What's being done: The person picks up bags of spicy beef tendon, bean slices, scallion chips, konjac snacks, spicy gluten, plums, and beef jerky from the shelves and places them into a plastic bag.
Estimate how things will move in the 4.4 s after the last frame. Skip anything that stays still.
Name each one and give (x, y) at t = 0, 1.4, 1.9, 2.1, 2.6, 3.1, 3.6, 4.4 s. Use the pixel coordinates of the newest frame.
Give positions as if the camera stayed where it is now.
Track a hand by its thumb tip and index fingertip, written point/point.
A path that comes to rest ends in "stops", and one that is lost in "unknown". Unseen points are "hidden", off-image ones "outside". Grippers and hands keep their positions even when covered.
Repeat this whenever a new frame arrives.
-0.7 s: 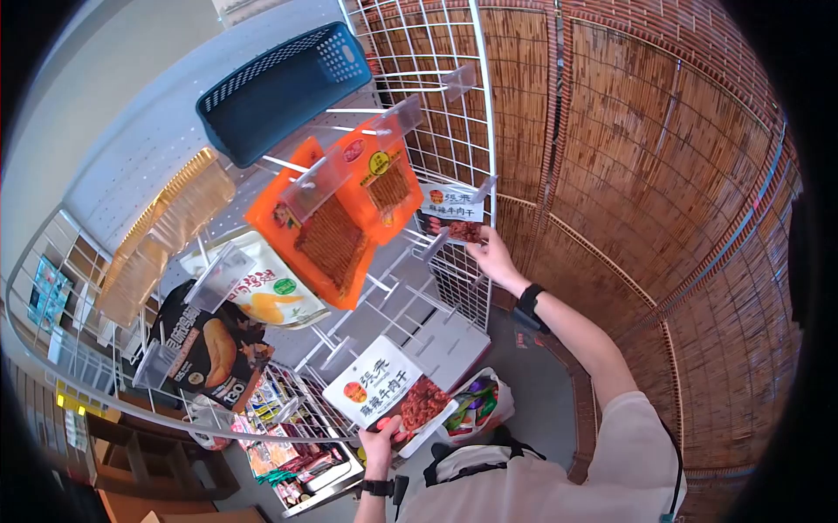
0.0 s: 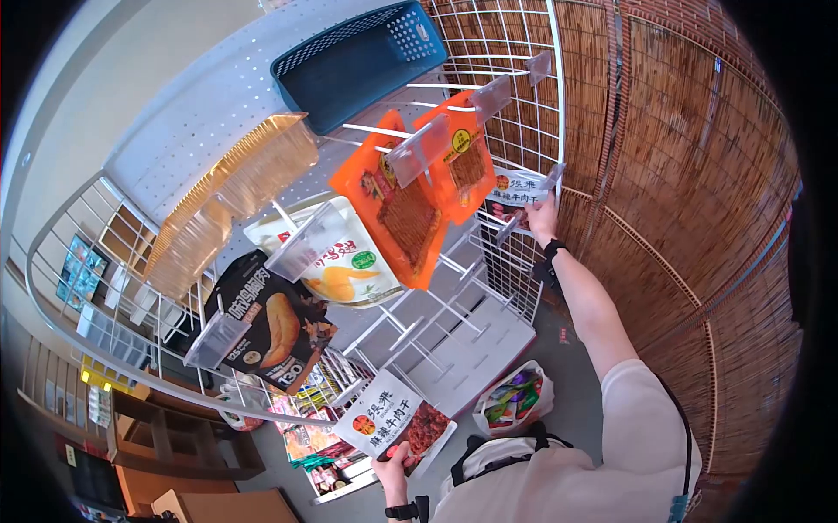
white beef jerky packet: (395, 424) (453, 404) (453, 407) (472, 413) (496, 423) (509, 422) hidden hidden
white beef jerky packet: (516, 199) (536, 225) (552, 305) (532, 378) (530, 415) (537, 425) (509, 398) (500, 404)
left hand: (405, 444)/(396, 441) (450, 429)/(446, 432) (453, 424)/(450, 422) (469, 424)/(468, 423) (521, 428)/(520, 428) (519, 431)/(520, 434) (486, 410)/(476, 409) (482, 405)/(484, 407)
right hand: (526, 204)/(547, 189) (549, 214)/(544, 217) (569, 304)/(564, 296) (551, 375)/(547, 365) (545, 411)/(540, 409) (546, 428)/(542, 428) (513, 399)/(513, 399) (502, 407)/(504, 404)

